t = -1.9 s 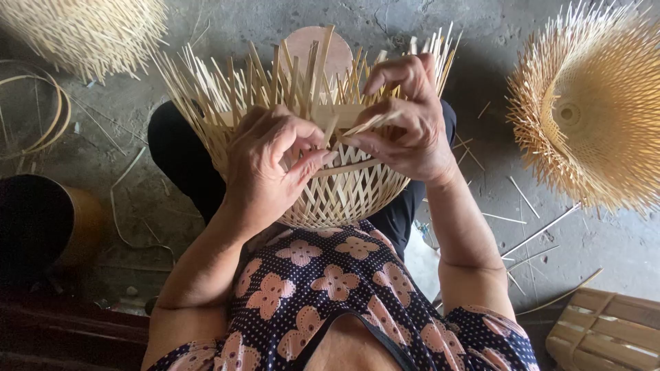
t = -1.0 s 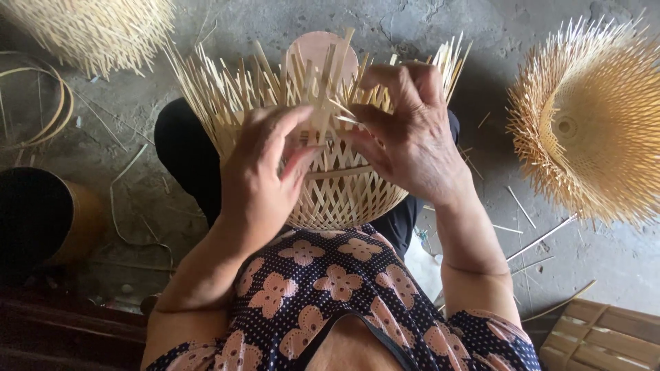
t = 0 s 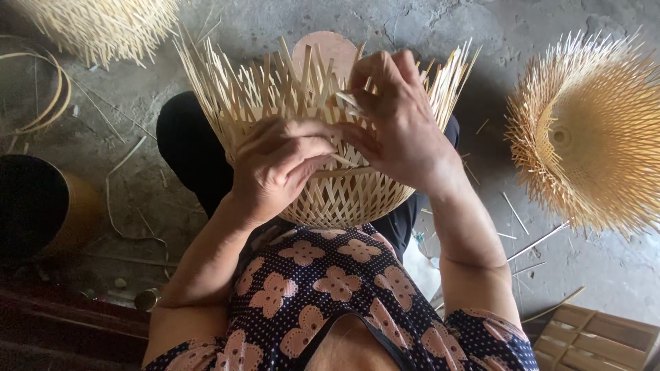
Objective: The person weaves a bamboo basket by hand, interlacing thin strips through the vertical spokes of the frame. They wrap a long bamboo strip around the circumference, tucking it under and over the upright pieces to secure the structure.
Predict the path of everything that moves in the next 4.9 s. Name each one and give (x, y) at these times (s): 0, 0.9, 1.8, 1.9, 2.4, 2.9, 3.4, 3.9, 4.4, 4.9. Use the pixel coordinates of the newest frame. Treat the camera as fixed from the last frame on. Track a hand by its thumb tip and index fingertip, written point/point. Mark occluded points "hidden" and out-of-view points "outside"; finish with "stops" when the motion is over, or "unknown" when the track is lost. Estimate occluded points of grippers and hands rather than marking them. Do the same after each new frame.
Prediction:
woven bamboo basket with upright spokes: (335, 155) (327, 153) (326, 153) (326, 151) (325, 152) stops
left hand: (333, 154)/(325, 147) (320, 148)/(310, 147) (309, 141)/(303, 138) (314, 141)/(305, 137) (306, 135)/(296, 137) (301, 121)/(292, 117) (295, 124)/(287, 117) (295, 142)/(291, 139) (297, 128)/(287, 109) (308, 115)/(298, 116)
right hand: (333, 128)/(354, 106) (331, 141)/(337, 120) (326, 114)/(353, 125) (331, 125)/(359, 129) (325, 120)/(357, 126) (319, 120)/(302, 115) (307, 127)/(300, 118) (304, 122)/(332, 97) (305, 136)/(313, 116) (313, 134)/(289, 92)

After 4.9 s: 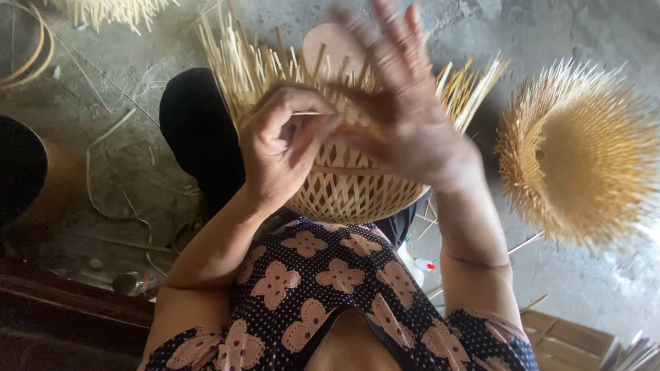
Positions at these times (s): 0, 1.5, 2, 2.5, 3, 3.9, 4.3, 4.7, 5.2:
woven bamboo basket with upright spokes: (342, 149) hidden hidden hidden (340, 152) (342, 163) (355, 157) (351, 154) (342, 149)
long thin bamboo strip: hidden (371, 4) (380, 4) outside (460, 170) (474, 143) (489, 143) (487, 136) (482, 136)
right hand: (336, 130)/(321, 84) (380, 34)/(386, 37) (376, 30)/(381, 23) outside (441, 166)/(458, 163) (375, 157)/(384, 148) (395, 151)/(407, 144) (396, 147)/(409, 139) (397, 144)/(407, 142)

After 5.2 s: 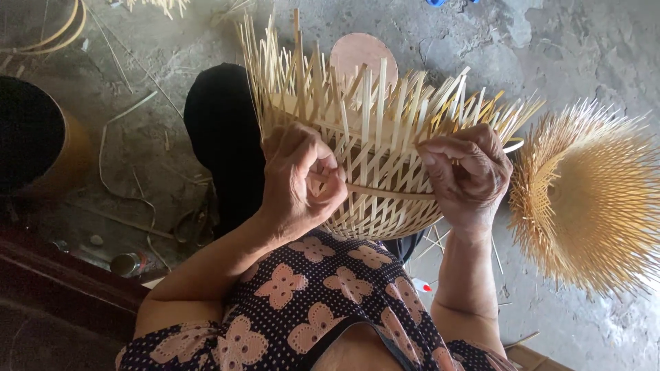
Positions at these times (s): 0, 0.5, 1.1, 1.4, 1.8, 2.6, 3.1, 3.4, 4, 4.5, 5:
woven bamboo basket with upright spokes: (363, 146) (371, 152) (378, 155) (379, 152) (378, 154) (377, 159) (383, 159) (392, 161) (383, 152) (378, 152) (378, 154)
left hand: (332, 170)/(324, 169) (355, 153)/(347, 141) (353, 121)/(340, 115) (368, 162)/(358, 154) (391, 184)/(372, 137) (380, 169)/(374, 143) (386, 139)/(370, 130) (399, 144)/(383, 138) (383, 212)/(380, 170) (374, 187)/(358, 142) (384, 182)/(375, 137)
right hand: (418, 148)/(429, 147) (414, 151)/(427, 146) (415, 155)/(430, 151) (416, 151)/(430, 148) (417, 152)/(429, 149) (411, 164)/(423, 159) (409, 166)/(421, 159) (408, 164)/(422, 156) (400, 168)/(404, 156) (405, 170)/(413, 155) (408, 165)/(417, 155)

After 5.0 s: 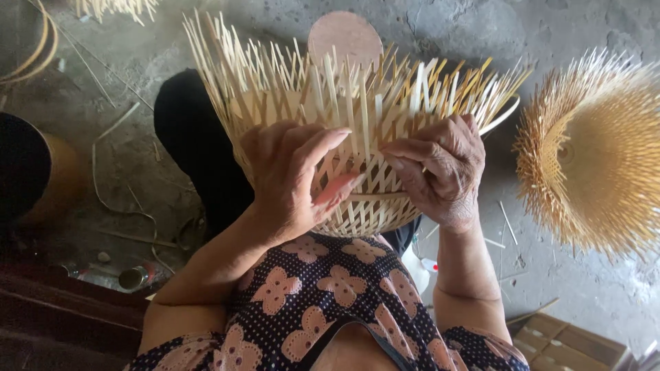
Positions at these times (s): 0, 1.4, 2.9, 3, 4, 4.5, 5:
woven bamboo basket with upright spokes: (349, 146) (335, 153) (340, 149) (341, 150) (367, 152) (371, 158) (372, 159)
long thin bamboo strip: (485, 129) (481, 130) (482, 127) (483, 128) (489, 159) (530, 203) (522, 225)
left hand: (362, 174)/(339, 130) (307, 120)/(293, 125) (331, 185)/(314, 161) (330, 179)/(316, 155) (362, 161)/(373, 131) (371, 161)/(365, 150) (374, 165)/(369, 154)
right hand: (384, 153)/(390, 143) (386, 149)/(395, 143) (384, 150)/(392, 143) (384, 151)/(392, 143) (415, 200)/(430, 194) (402, 149)/(421, 123) (386, 159)/(406, 129)

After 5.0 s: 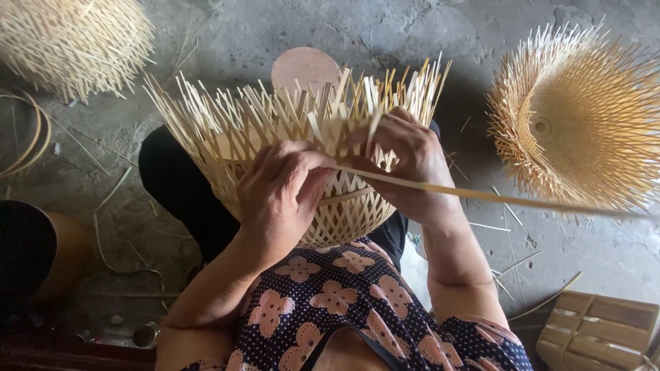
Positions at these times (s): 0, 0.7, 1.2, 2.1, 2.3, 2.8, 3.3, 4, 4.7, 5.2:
woven bamboo basket with upright spokes: (328, 165) (322, 163) (324, 166) (326, 160) (327, 161) (336, 157) (323, 152) (331, 147) (312, 167) (310, 162)
long thin bamboo strip: (474, 194) (471, 213) (478, 229) (454, 124) (433, 158) (496, 163) (495, 178) (485, 134) (444, 119) (441, 113)
left hand: (333, 171)/(323, 162) (333, 170)/(322, 161) (329, 171)/(319, 160) (329, 182)/(317, 155) (326, 178)/(319, 154) (323, 175)/(322, 160) (343, 176)/(360, 158) (355, 162)/(358, 144) (325, 188)/(285, 147) (326, 184)/(288, 143)
right hand: (341, 162)/(348, 132) (335, 160)/(344, 147) (346, 171)/(348, 166) (369, 161)/(390, 156) (387, 165)/(400, 164) (380, 155)/(396, 127) (387, 151)/(396, 147) (400, 143)/(411, 133) (389, 152)/(407, 147) (394, 150)/(410, 150)

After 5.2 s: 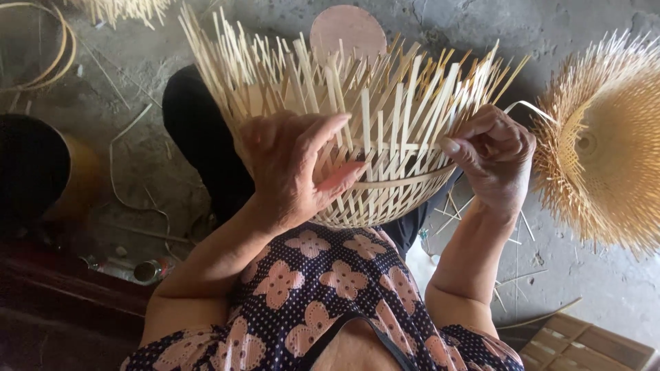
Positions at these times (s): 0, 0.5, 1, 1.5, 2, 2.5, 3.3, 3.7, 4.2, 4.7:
woven bamboo basket with upright spokes: (351, 139) (345, 146) (347, 146) (349, 144) (350, 143) (356, 143) (364, 144) (373, 142) stops
long thin bamboo strip: (505, 111) (510, 117) (511, 120) (515, 119) (513, 122) (514, 121) (516, 123) stops
left hand: (365, 166)/(337, 115) (308, 117)/(297, 86) (330, 114)/(319, 69) (336, 120)/(322, 123) (342, 115)/(336, 99) (360, 125)/(350, 105) (376, 129)/(369, 117) (379, 117)/(386, 103) (391, 126)/(386, 121) (409, 129)/(409, 73)
right hand: (442, 143)/(458, 146) (443, 142)/(462, 143) (442, 141)/(460, 142) (443, 143)/(462, 143) (444, 145)/(462, 146) (441, 142)/(460, 143) (435, 144)/(455, 144) (433, 143)/(451, 144) (431, 145)/(450, 143) (427, 140)/(450, 142)

